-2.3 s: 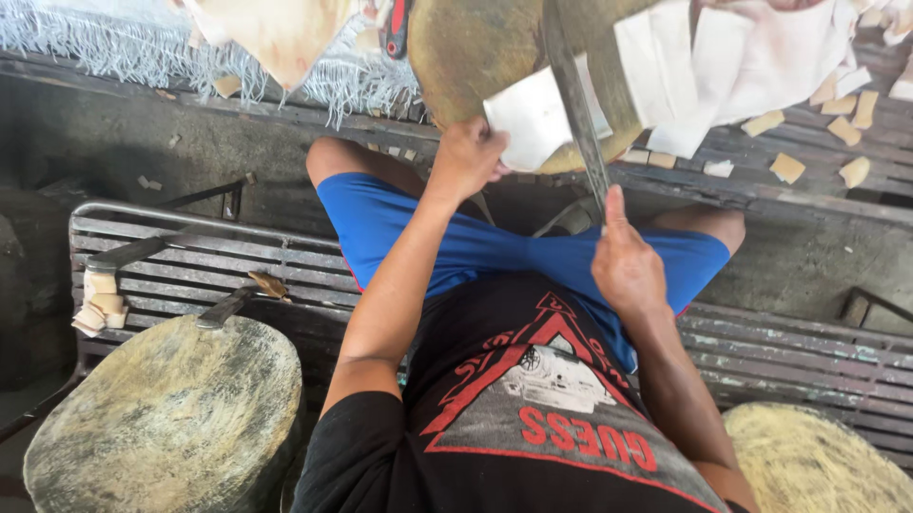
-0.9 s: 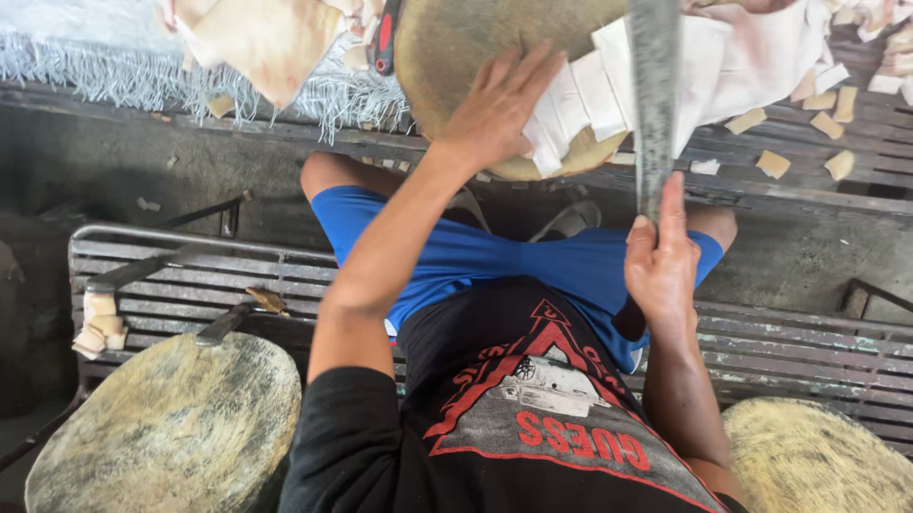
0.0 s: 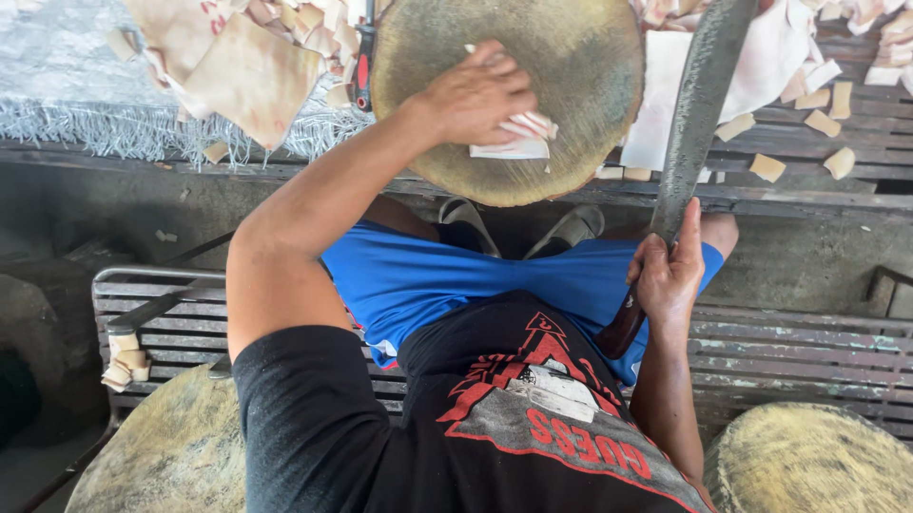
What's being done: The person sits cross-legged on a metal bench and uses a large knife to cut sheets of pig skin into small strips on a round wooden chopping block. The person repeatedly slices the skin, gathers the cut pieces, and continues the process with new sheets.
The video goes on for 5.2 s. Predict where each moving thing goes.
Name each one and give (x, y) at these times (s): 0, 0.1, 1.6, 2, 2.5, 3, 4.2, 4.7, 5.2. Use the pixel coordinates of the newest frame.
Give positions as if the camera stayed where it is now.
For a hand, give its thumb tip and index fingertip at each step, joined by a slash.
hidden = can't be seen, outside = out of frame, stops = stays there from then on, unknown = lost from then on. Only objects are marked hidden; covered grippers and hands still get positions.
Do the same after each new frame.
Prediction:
large long-bladed knife: (689, 143) (676, 138) (657, 121) (619, 118) (639, 125) (682, 132) (569, 171) (661, 132) (661, 143)
small pig skin sheet sliced into a bunch of strips: (514, 123) (493, 94) hidden hidden hidden hidden hidden hidden hidden
pig skin strip: (509, 148) (509, 148) (509, 148) hidden hidden hidden (535, 167) (547, 170) (559, 173)
left hand: (515, 140)/(515, 105) (500, 118)/(499, 89) (563, 140)/(570, 121) (527, 177)/(533, 133) (510, 150)/(529, 136) (527, 149)/(544, 137) (504, 161)/(506, 121) (531, 160)/(540, 136) (523, 165)/(525, 139)
right hand: (654, 239)/(700, 199) (644, 237)/(686, 195) (652, 228)/(684, 181) (639, 235)/(656, 191) (652, 236)/(671, 199) (669, 243)/(705, 203) (616, 278)/(620, 232) (656, 241)/(685, 200) (652, 257)/(688, 225)

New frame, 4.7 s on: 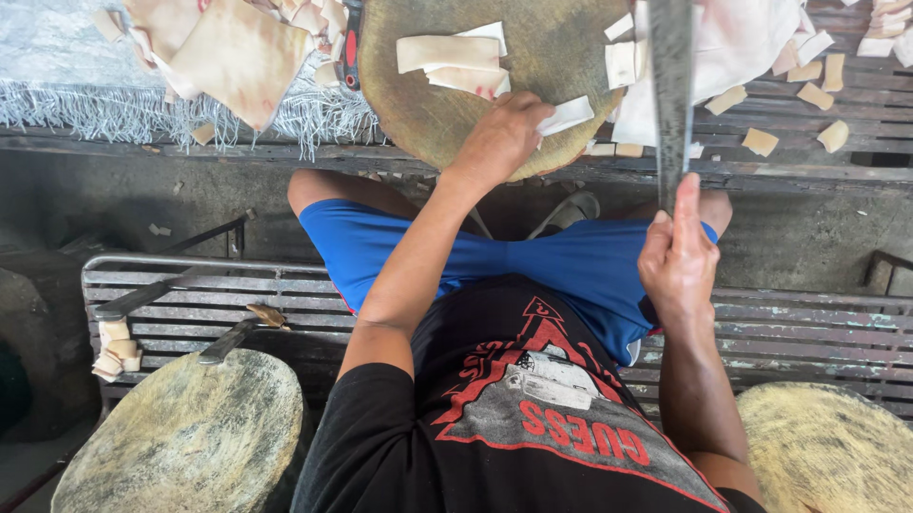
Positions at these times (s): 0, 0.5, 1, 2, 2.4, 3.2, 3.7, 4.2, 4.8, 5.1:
large long-bladed knife: (672, 107) (672, 117) (642, 122) (684, 108) (647, 110) (686, 111) (630, 123) (588, 117) (620, 124) (608, 132)
pig skin strip: (447, 53) (447, 53) (447, 53) (435, 18) (574, 121) (563, 115) (560, 116) (563, 117) hidden hidden
pig skin strip: (485, 33) (485, 33) (485, 33) (485, 33) (485, 33) (485, 33) (485, 33) (485, 33) (463, 59) (449, 50)
left hand: (539, 137)/(549, 112) (531, 141)/(533, 114) (534, 144)/(530, 118) (418, 41)/(422, 20) (559, 130)/(562, 112) (523, 118)/(530, 113) (537, 118)/(538, 109) (550, 117)/(545, 107) (463, 88)/(437, 29) (437, 78)/(435, 48)
right hand: (663, 220)/(695, 177) (659, 235)/(696, 200) (634, 247)/(667, 207) (677, 207)/(705, 159) (648, 222)/(675, 175) (658, 228)/(703, 192) (636, 231)/(654, 189) (618, 245)/(625, 196) (628, 244)/(652, 202) (631, 238)/(644, 195)

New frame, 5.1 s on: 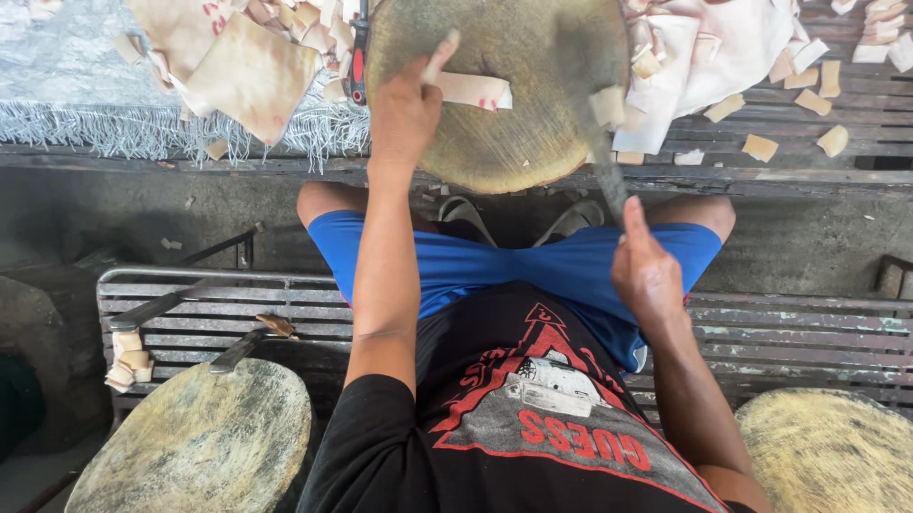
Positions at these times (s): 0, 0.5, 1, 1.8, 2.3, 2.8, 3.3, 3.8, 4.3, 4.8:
large long-bladed knife: (598, 135) (647, 122) (639, 120) (575, 139) (599, 127) (649, 112) (644, 127) (624, 128) (580, 129) (592, 134)
pig skin strip: (438, 61) (561, 134) (548, 134) (541, 141) hidden hidden hidden hidden hidden hidden
pig skin strip with red mark: (472, 90) (472, 90) (472, 90) (472, 90) (481, 94) (450, 85) (428, 65) (562, 132) (537, 145) (540, 142)
left hand: (428, 88)/(425, 60) (536, 158)/(555, 134) (510, 156)/(528, 134) (517, 144)/(536, 135) (462, 109)/(472, 68) (438, 101)/(428, 77) (408, 49)/(402, 34) (560, 117)/(547, 113) (519, 164)/(514, 138) (526, 161)/(517, 136)
right hand: (625, 239)/(636, 196) (651, 232)/(678, 185) (649, 235)/(671, 194) (618, 253)/(623, 208) (620, 248)/(637, 206) (655, 227)/(679, 184) (642, 232)/(669, 189) (632, 239)/(655, 194) (620, 252)/(627, 205) (620, 254)/(632, 210)

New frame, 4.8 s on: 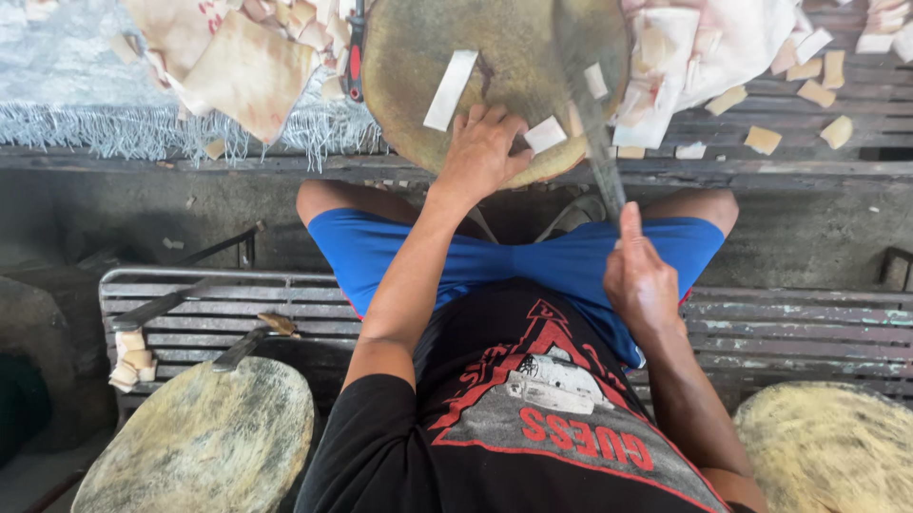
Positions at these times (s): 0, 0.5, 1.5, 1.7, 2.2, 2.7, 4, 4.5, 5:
large long-bladed knife: (593, 128) (600, 137) (594, 127) (604, 125) (540, 141) (782, 137) (752, 144) (577, 174) (745, 112)
pig skin strip: (451, 90) (453, 84) (526, 142) (528, 145) (525, 143) hidden hidden hidden hidden
left hand: (526, 156)/(517, 131) (474, 112)/(436, 66) (505, 163)/(509, 132) (508, 164)/(510, 133) (508, 165)/(503, 133) (671, 63)/(694, 29) unknown
right hand: (622, 249)/(633, 204) (620, 261)/(642, 220) (620, 247)/(634, 203) (614, 249)/(639, 214) (595, 259)/(594, 216) (725, 239)/(777, 200) (704, 255)/(747, 221) (648, 257)/(644, 216) (716, 214)/(753, 173)

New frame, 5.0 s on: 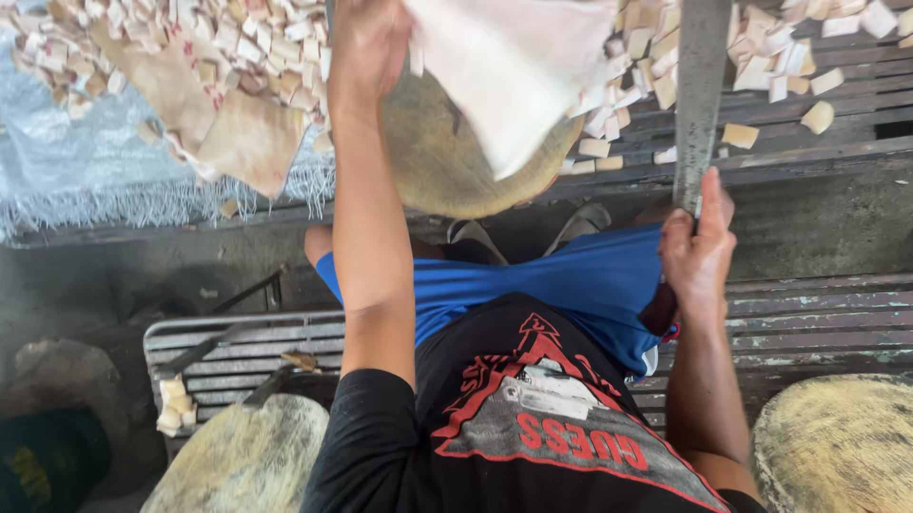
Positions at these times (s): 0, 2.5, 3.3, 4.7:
large long-bladed knife: (696, 114) (697, 126) (609, 136) (527, 147)
large pig skin sheet: hidden (509, 84) (473, 132) (422, 201)
right hand: (684, 215)/(713, 171) (677, 226)/(715, 180) (637, 260)/(657, 223) (581, 243)/(578, 198)

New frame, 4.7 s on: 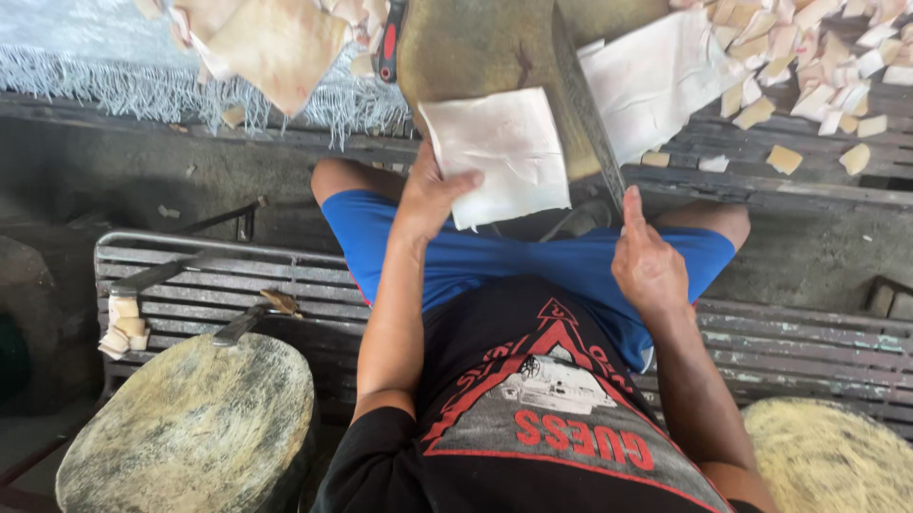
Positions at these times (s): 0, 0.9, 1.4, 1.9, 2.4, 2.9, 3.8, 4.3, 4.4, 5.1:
large long-bladed knife: (591, 125) (591, 126) (678, 121) (603, 128) (586, 103) (590, 118) (593, 101) (592, 113) (606, 108) (780, 122)
large pig skin sheet: (496, 154) (517, 127) (518, 120) (505, 136) (505, 142) (491, 163) (533, 128) (513, 138) (523, 130) (533, 118)
left hand: (480, 177)/(459, 127) (495, 152)/(467, 125) (494, 150)/(462, 125) (493, 160)/(468, 130) (495, 170)/(469, 144) (493, 167)/(480, 127) (492, 118)/(489, 96) (481, 124)/(484, 104) (494, 113)/(495, 90) (493, 105)/(488, 89)
right hand: (622, 234)/(632, 187) (611, 246)/(628, 204) (663, 248)/(696, 213) (623, 246)/(637, 203) (618, 222)/(638, 181) (612, 228)/(624, 178) (617, 218)/(636, 173) (611, 227)/(627, 179) (618, 221)/(641, 173) (669, 238)/(739, 217)

